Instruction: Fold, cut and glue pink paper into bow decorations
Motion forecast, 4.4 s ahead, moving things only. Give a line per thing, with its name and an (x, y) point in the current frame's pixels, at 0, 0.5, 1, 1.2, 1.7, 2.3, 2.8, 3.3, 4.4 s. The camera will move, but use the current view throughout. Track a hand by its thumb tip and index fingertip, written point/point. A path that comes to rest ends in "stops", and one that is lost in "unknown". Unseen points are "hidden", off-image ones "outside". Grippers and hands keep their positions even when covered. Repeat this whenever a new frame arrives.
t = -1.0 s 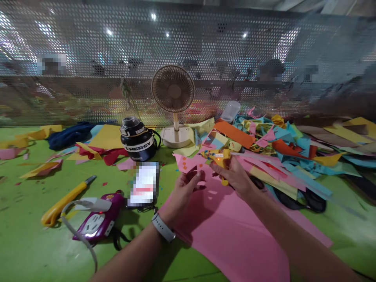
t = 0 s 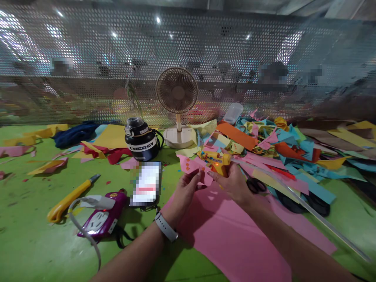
yellow hot glue gun: (218, 162) (217, 164) (214, 165) (213, 166) (220, 160) (233, 153) (231, 154) (227, 153) (227, 178)
pink paper bow with orange dots: (194, 166) (193, 166) (190, 168) (189, 168) (198, 165) (208, 157) (204, 158) (198, 162) (193, 161)
left hand: (204, 172)/(202, 172) (201, 170)/(202, 169) (203, 170)/(202, 175) (203, 170)/(203, 175) (204, 174)/(201, 170) (201, 168)/(202, 180) (202, 171)/(204, 176) (208, 174)/(208, 178) (205, 172)/(205, 170)
right hand: (208, 170)/(217, 149) (206, 172)/(213, 151) (205, 174)/(213, 150) (205, 174)/(214, 149) (209, 170)/(218, 147) (220, 159)/(229, 139) (218, 164)/(224, 140) (217, 163)/(220, 147) (222, 188)/(219, 184)

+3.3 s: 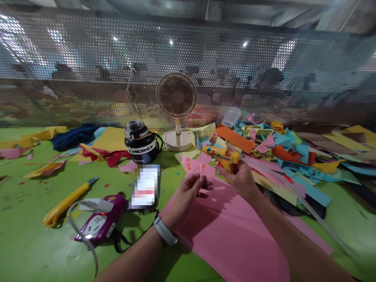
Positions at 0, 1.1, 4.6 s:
yellow hot glue gun: (226, 157) (225, 181) hidden
pink paper bow with orange dots: (197, 165) (192, 164) (186, 163)
left hand: (207, 177)/(206, 181) (204, 175)/(204, 173) (194, 168)/(191, 171)
right hand: (216, 167)/(218, 151) (221, 191)/(218, 187) unknown

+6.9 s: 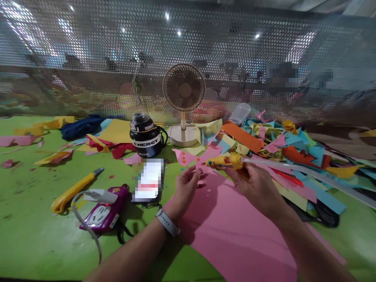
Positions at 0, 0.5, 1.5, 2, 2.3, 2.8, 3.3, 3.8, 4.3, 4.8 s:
yellow hot glue gun: (229, 161) (226, 162) (230, 161) (235, 159) (230, 161) (224, 164) (225, 164) (236, 157) (234, 158) (232, 159)
pink paper bow with orange dots: (196, 160) (197, 159) (197, 160) (203, 163) (203, 166) (200, 165) (202, 166) (212, 159) (210, 159) (208, 159)
left hand: (205, 169)/(202, 171) (207, 171)/(205, 170) (208, 171)/(204, 172) (214, 176)/(211, 176) (216, 179)/(216, 178) (211, 173)/(210, 178) (205, 172)/(207, 176) (207, 172)/(207, 176) (195, 163)/(197, 177) (191, 160)/(190, 166)
right hand: (227, 168)/(228, 168) (223, 169)/(223, 169) (228, 166)/(230, 167) (222, 164)/(226, 162) (216, 169)/(220, 166) (211, 175)/(214, 169) (212, 174)/(215, 168) (223, 165)/(225, 162) (222, 167)/(225, 165) (220, 168)/(224, 165)

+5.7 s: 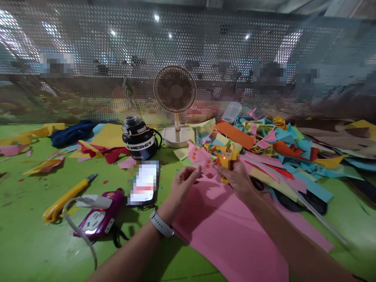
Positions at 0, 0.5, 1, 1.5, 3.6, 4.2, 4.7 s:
yellow hot glue gun: (224, 157) (216, 162) (225, 156) (220, 159) hidden (223, 177) (223, 177)
pink paper bow with orange dots: (201, 159) (193, 165) (202, 158) (198, 162) (192, 159) stops
left hand: (198, 167)/(199, 175) (204, 172)/(204, 176) (189, 162)/(191, 169) (194, 165)/(193, 168) (201, 170)/(199, 169) stops
right hand: (213, 164)/(216, 162) (205, 172)/(206, 166) (213, 166)/(217, 163) (210, 168)/(213, 161) unknown

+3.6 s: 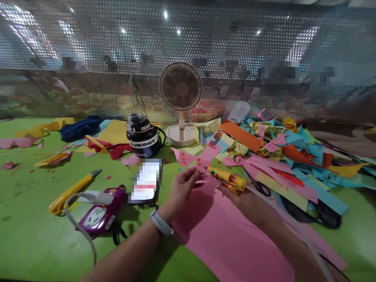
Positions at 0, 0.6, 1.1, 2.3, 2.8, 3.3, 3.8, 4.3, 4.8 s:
yellow hot glue gun: hidden (226, 181) (226, 181) (226, 181) (240, 169) (236, 161) (232, 153) (228, 156) (233, 158)
pink paper bow with orange dots: (194, 160) (195, 160) (195, 161) (196, 160) (186, 157) (190, 160) stops
left hand: (204, 172)/(202, 171) (205, 172)/(204, 170) (205, 172)/(205, 170) (205, 173)/(203, 172) (195, 166)/(193, 165) (198, 168)/(196, 167) (198, 168)/(197, 167) stops

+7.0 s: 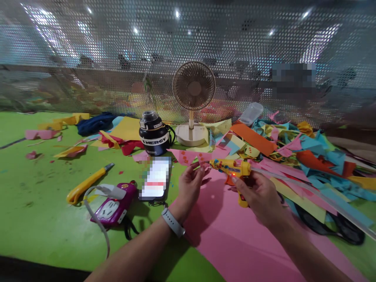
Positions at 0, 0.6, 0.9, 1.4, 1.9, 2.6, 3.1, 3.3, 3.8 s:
yellow hot glue gun: (235, 168) (237, 168) (256, 158) (240, 164) (233, 166) (233, 166) (246, 160) (251, 156) (250, 156)
pink paper bow with orange dots: (197, 157) (198, 158) (205, 161) (218, 173) (212, 173) (212, 172) (221, 169) (228, 163) (229, 165)
left hand: (208, 166)/(202, 164) (209, 167)/(203, 165) (216, 174)/(211, 172) (228, 187)/(223, 183) (230, 189)/(221, 184) (227, 186)/(219, 180) (220, 178)/(214, 174) (211, 170)/(207, 171) (238, 177)/(226, 171)
right hand: (233, 177)/(231, 177) (234, 175)/(233, 175) (252, 159)/(252, 159) (231, 172)/(239, 163) (226, 178)/(232, 169) (225, 177)/(231, 170) (238, 169)/(244, 162) (244, 165)/(250, 159) (244, 166)/(248, 158)

